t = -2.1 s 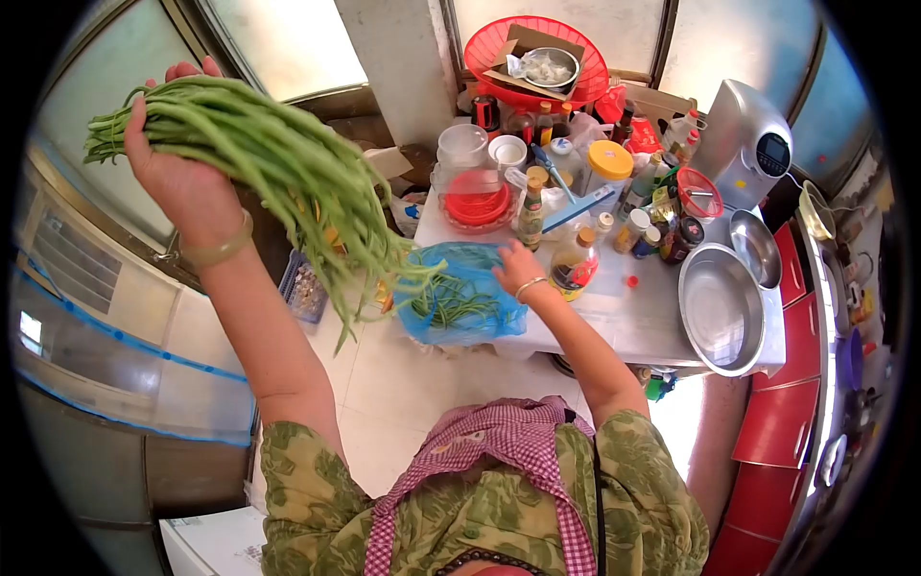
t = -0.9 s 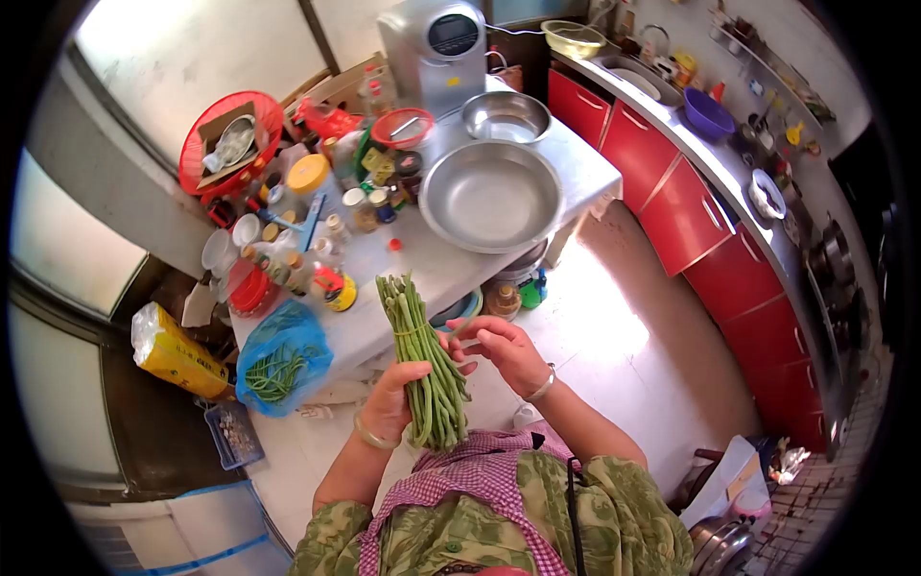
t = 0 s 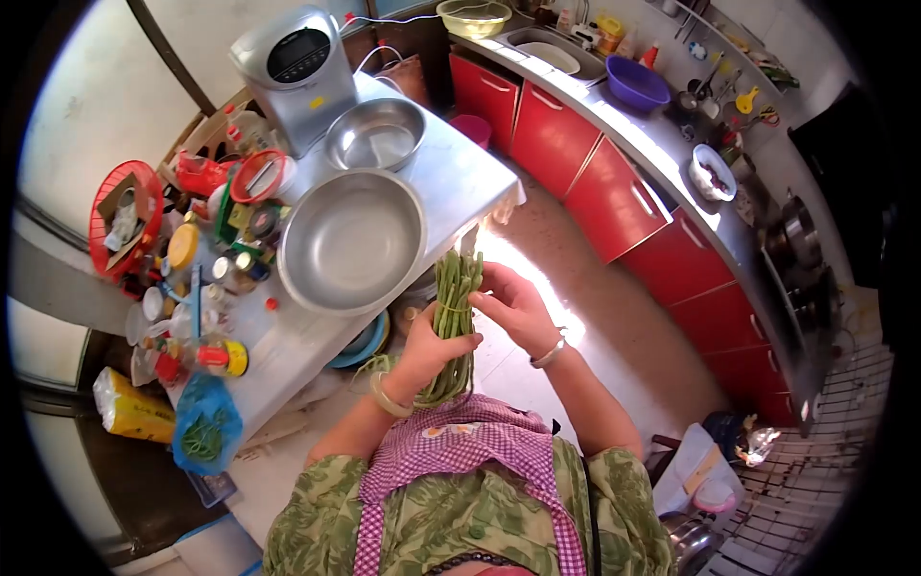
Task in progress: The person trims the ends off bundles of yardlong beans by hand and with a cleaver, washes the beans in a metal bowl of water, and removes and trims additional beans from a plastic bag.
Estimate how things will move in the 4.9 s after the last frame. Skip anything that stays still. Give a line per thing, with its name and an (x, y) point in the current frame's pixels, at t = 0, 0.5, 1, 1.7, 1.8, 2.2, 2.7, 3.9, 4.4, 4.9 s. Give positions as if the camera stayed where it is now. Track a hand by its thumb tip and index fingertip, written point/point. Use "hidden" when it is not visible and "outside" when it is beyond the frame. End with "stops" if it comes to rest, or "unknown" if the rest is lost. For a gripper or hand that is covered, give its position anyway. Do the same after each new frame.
large tied bundle of yardlong beans: (452, 328) (515, 217) (628, 151) (695, 170) (694, 180) (722, 212) (714, 208) (550, 193) (481, 187) (466, 183)
left hand: (478, 335)/(468, 312) (535, 236)/(512, 215) (628, 170)/(625, 149) (701, 189)/(704, 186) (704, 198)/(707, 196) (724, 227)/(730, 224) (722, 223)/(722, 220) (549, 178)/(515, 176) (342, 305)/(355, 317) (304, 315)/(313, 326)
right hand: (474, 298)/(466, 271) (526, 203)/(529, 195) (655, 138)/(649, 129) (726, 199)/(726, 195) (721, 214)/(721, 211) (742, 242)/(742, 242) (743, 226)/(746, 224) (560, 212)/(533, 207) (473, 161)/(463, 167) (453, 145)/(447, 154)

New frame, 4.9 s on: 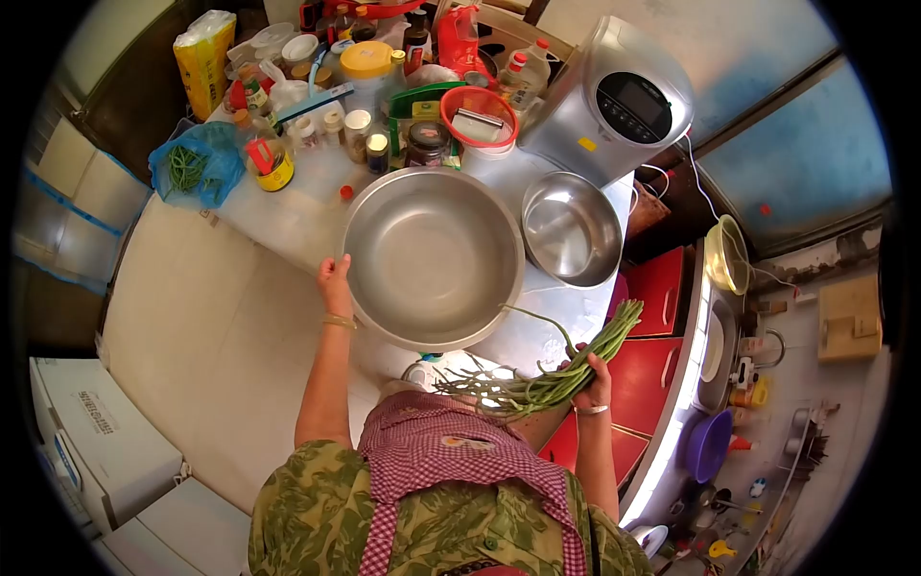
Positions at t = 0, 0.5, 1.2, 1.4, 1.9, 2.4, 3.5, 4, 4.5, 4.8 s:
large tied bundle of yardlong beans: (554, 383) (569, 357) (525, 347) (527, 346) (529, 344) (523, 349) (534, 314) (543, 327) (569, 297) (548, 291)
large metal bowl: (432, 259) (400, 248) stops
dark jar with black lid: (426, 147) (426, 147) (421, 135) (421, 135) (422, 127) (324, 135) (312, 162) stops
left hand: (346, 254)/(338, 271) (312, 232)/(305, 243) (435, 131)/(411, 98) (439, 142)/(422, 110) (439, 129)/(412, 105) (339, 130)/(303, 106) (553, 326)/(547, 299) (559, 343)/(543, 307) (565, 332)/(576, 299) (560, 293)/(578, 280)
right hand: (592, 356)/(581, 347) (618, 334)/(605, 327) (562, 318)/(552, 318) (562, 321)/(554, 322) (563, 320)/(552, 321) (562, 322)/(551, 322) (518, 340)/(534, 318) (564, 306)/(563, 289) (604, 243)/(591, 232) (613, 227)/(607, 215)

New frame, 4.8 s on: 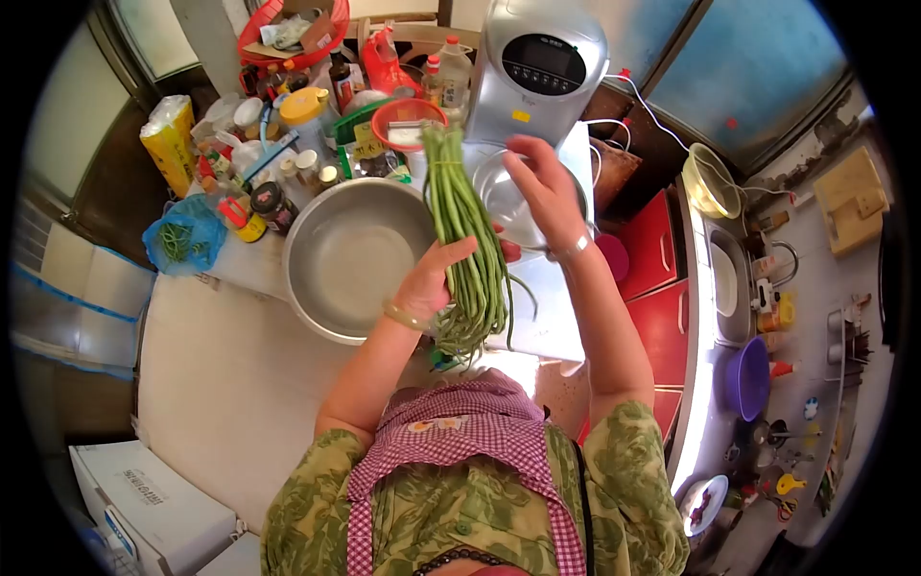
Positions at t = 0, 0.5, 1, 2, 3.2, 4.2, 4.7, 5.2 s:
large tied bundle of yardlong beans: (466, 245) (442, 240) (411, 238) (413, 244) (428, 254) (415, 264) (420, 264) (393, 270)
small handful of loose yardlong beans: hidden (514, 216) (475, 237) (456, 257) (468, 284) (478, 293) (475, 291) (571, 274)
left hand: (470, 241)/(499, 229) (440, 229)/(461, 204) (383, 203)/(413, 192) (389, 221)/(419, 214) (401, 223)/(432, 220) (358, 232)/(411, 221) (363, 232)/(409, 220) (337, 228)/(359, 224)
right hand: (503, 166)/(501, 159) (502, 220)/(502, 221) (454, 256)/(454, 252) (456, 266)/(456, 250) (450, 287)/(456, 271) (457, 294)/(456, 287) (466, 295)/(469, 280) (565, 259)/(549, 255)

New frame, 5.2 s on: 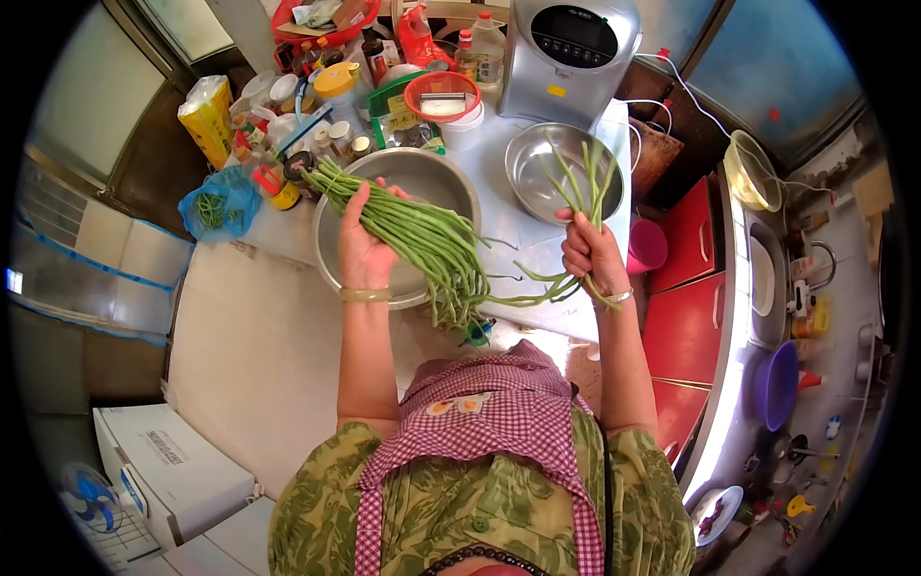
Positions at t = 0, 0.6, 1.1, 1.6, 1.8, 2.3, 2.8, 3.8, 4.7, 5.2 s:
large tied bundle of yardlong beans: (410, 230) (416, 236) (392, 238) (404, 237) (405, 245) (394, 249) (384, 251) (397, 229) (389, 224) (365, 239)
small handful of loose yardlong beans: (587, 238) (510, 259) (538, 260) (489, 246) (491, 249) (577, 197) (693, 47) (554, 179) stops
single yardlong bean: hidden hidden hidden hidden hidden hidden hidden hidden (439, 230) (608, 141)
left hand: (355, 187)/(378, 184) (376, 198)/(390, 180) (348, 200)/(362, 192) (373, 201)/(381, 196) (376, 209)/(384, 202) (352, 207)/(360, 204) (344, 211)/(355, 211) (358, 185)/(394, 170) (378, 228)/(391, 171) (322, 213)/(335, 195)
right hand: (586, 225)/(569, 221) (479, 258)/(481, 249) (533, 279)/(532, 277) (471, 259)/(474, 249) (477, 266)/(477, 250) (568, 197)/(560, 202) outside (434, 255)/(426, 240) (448, 247)/(446, 234) (590, 93)/(589, 88)

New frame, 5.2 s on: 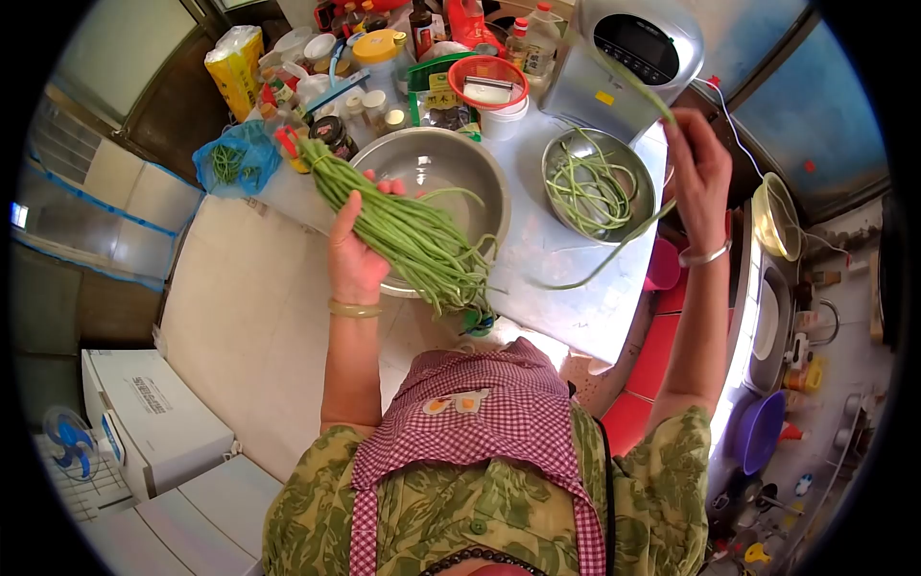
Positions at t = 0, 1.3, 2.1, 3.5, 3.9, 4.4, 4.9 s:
large tied bundle of yardlong beans: (396, 230) (419, 245) (383, 242) (369, 264) (374, 260) (362, 255) (331, 264)
single yardlong bean: (673, 180) (616, 201) stops
left hand: (353, 195)/(368, 176) (407, 219)/(415, 196) (344, 224)/(399, 182) (310, 214)/(324, 175) (323, 225)/(333, 177) (335, 227)/(336, 183) (275, 225)/(284, 198)
right hand: (666, 126)/(664, 119) (471, 282)/(474, 272) (459, 278)/(439, 253) (478, 287)/(458, 279) (452, 291)/(450, 278) (462, 272)/(460, 266) (502, 265)/(492, 271)

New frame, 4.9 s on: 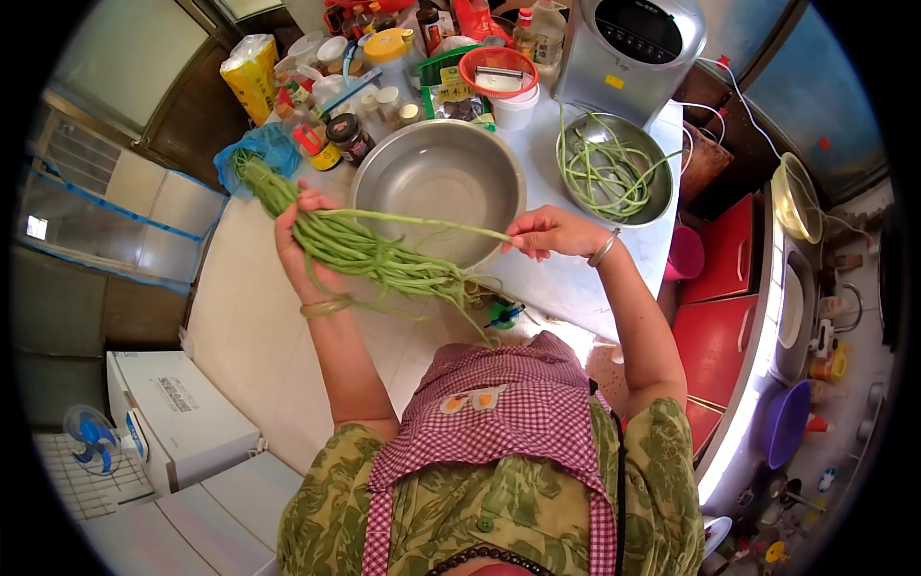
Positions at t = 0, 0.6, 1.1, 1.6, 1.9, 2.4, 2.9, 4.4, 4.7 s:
large tied bundle of yardlong beans: (345, 245) (334, 248) (351, 244) (357, 245) (333, 227) (346, 142) (354, 112) (363, 88) (350, 85)
left hand: (291, 208)/(300, 184) (265, 220)/(274, 203) (289, 213)/(294, 197) (288, 215)/(297, 200) (231, 190)/(249, 172) (199, 76)/(224, 59) (228, 41)/(241, 41) (258, 28)/(272, 28) (262, 30)/(272, 30)
right hand: (514, 242)/(505, 249) (520, 250)/(510, 250) (475, 285)/(464, 270) (514, 255)/(502, 248) (529, 246)/(518, 252) (513, 209)/(499, 214) (546, 218)/(543, 228) (483, 176)/(482, 182) (487, 238)/(478, 238)

